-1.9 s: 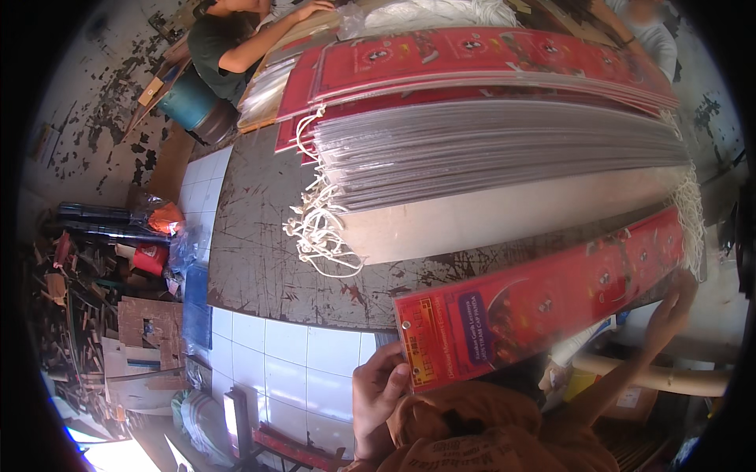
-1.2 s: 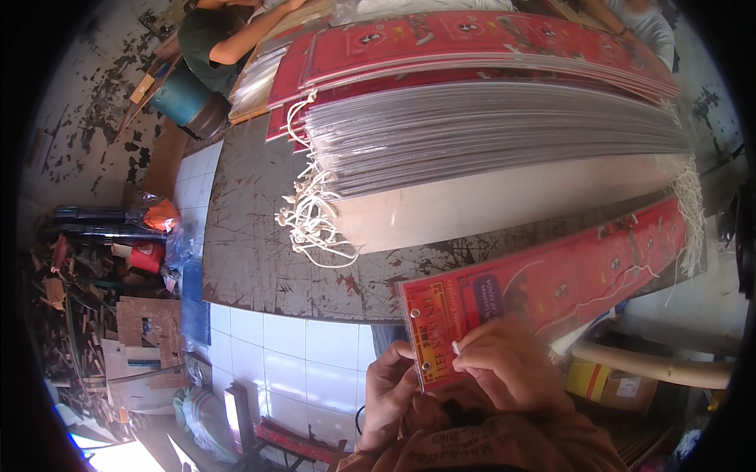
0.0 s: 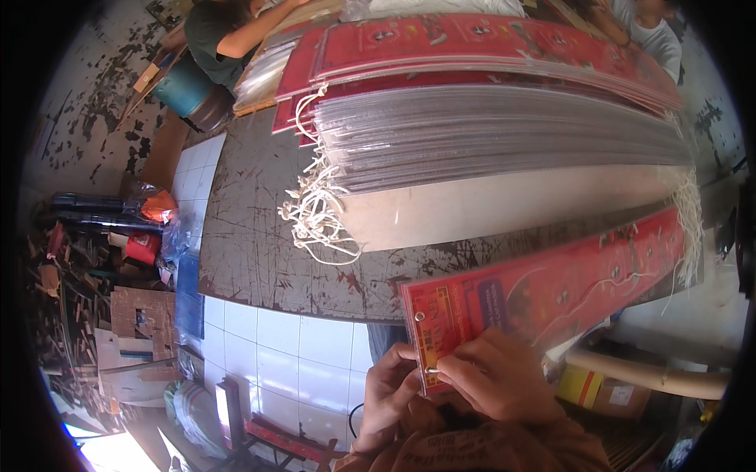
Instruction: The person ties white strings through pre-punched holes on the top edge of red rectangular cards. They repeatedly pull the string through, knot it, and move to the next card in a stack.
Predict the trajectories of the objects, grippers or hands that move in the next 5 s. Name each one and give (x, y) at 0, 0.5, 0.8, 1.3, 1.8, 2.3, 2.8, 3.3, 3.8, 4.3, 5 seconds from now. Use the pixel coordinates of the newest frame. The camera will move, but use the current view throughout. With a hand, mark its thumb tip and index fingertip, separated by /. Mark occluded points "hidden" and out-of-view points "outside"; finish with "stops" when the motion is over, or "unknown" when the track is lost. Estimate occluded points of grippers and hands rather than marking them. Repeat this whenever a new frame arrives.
white string: (565, 313) (555, 313) (557, 313) (536, 346) (443, 369) (446, 378) (518, 366) (524, 362) (492, 365) (468, 379) (466, 383)
left hand: (420, 372)/(422, 355) (419, 371)/(421, 358) (409, 359)/(416, 353) (387, 361)/(392, 357) (314, 339)/(324, 332) (436, 348)/(423, 319) (427, 343)/(415, 315) (430, 343)/(412, 309) (426, 341)/(419, 314) (426, 339)/(420, 315) (419, 331)/(413, 304)
right hand: (454, 382)/(447, 361) (426, 382)/(443, 369) (428, 400)/(440, 364) (451, 385)/(443, 366) (459, 385)/(453, 364) (458, 393)/(450, 373) (620, 347)/(596, 359) (668, 282)/(659, 305) (531, 301)/(537, 283) (463, 337)/(453, 307) (463, 344)/(451, 313)

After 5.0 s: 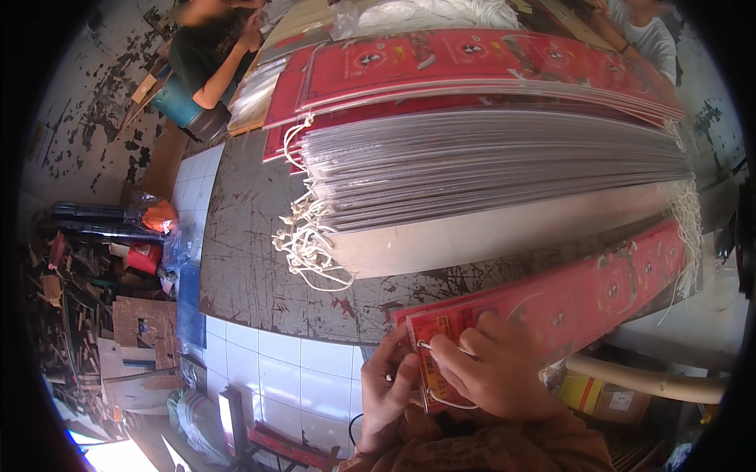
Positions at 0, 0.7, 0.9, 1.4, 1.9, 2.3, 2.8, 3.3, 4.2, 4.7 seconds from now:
white string: (455, 405) (477, 362) (492, 327) (403, 320) (435, 352) (431, 342) (431, 344) (425, 364) (419, 339) (420, 344)
left hand: (410, 355)/(406, 328) (392, 340)/(393, 339) (382, 343)/(383, 341) (310, 376)/(319, 374) (429, 404)/(443, 387) (426, 414)/(460, 382) (401, 457)/(468, 391) (372, 415)/(425, 396) (405, 377)/(411, 372) (416, 366)/(411, 360)
right hand: (452, 368)/(440, 340) (464, 411)/(476, 335) (488, 373)/(510, 312) (483, 373)/(499, 309) (453, 406)/(458, 391) (441, 406)/(448, 396) (435, 411)/(443, 400) (423, 424)/(417, 425) (414, 391)/(419, 380) (427, 366)/(430, 356)

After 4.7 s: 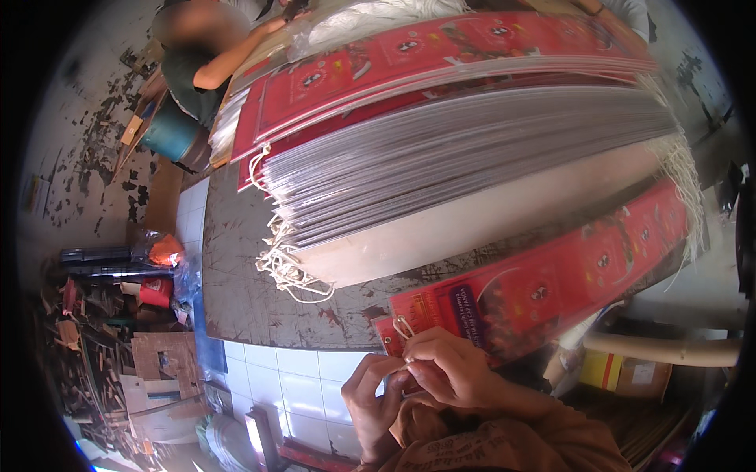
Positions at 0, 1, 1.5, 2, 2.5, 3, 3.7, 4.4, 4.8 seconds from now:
long red printed card: (545, 293) (544, 292) (546, 290) (545, 290) (543, 291) (549, 292) (537, 299) (515, 266) (492, 222)
white string: (404, 345) (399, 335) (404, 343) (406, 340) (397, 343) (374, 350) (334, 361) (311, 340) (316, 299)
left hand: (406, 367)/(399, 361) (390, 359)/(393, 353) (401, 355)/(385, 346) (413, 356)/(398, 350) (380, 354)/(372, 353) (320, 362)/(322, 357) (276, 372)/(277, 367) (275, 375)/(272, 357) (294, 376)/(289, 359)
right hand: (410, 366)/(411, 356) (408, 364)/(401, 344) (415, 364)/(417, 351) (420, 357)/(415, 348) (419, 351)/(405, 339) (426, 391)/(409, 371) (559, 340)/(564, 287) (579, 279)/(581, 253) (580, 220)/(600, 182)

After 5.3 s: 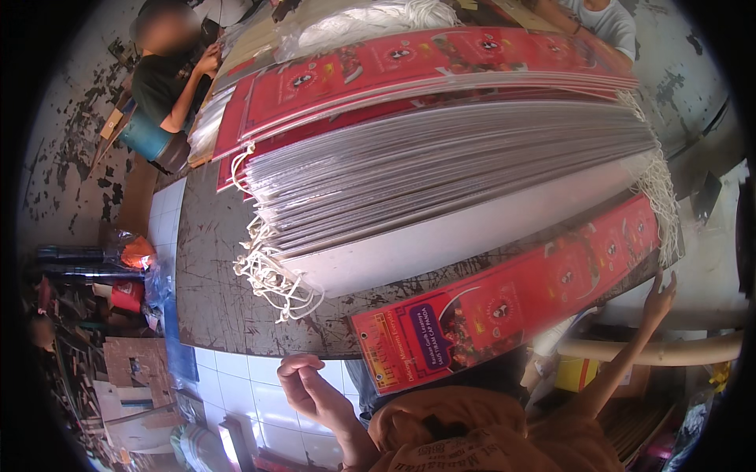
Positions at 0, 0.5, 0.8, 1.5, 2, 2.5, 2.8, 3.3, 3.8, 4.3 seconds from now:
white string: hidden hidden (662, 252) (543, 324) (533, 336) (525, 345) (522, 347) (429, 380) (460, 367) (449, 398)
left hand: (301, 367)/(306, 364) (358, 381)/(360, 381) (382, 382)/(379, 374) (388, 387)/(384, 382) (370, 380)/(382, 370) (381, 381)/(390, 370) (381, 383)/(390, 372) (362, 350)/(370, 344) (361, 376)/(381, 362) (377, 375)/(392, 354)
right hand: (661, 273)/(674, 272) (659, 286)/(662, 278) (663, 278)/(661, 264) (445, 360)/(435, 349) (419, 387)/(409, 371) (409, 403)/(397, 384) (407, 399)/(397, 381) (428, 393)/(432, 379) (597, 286)/(576, 327) (447, 356)/(442, 335)

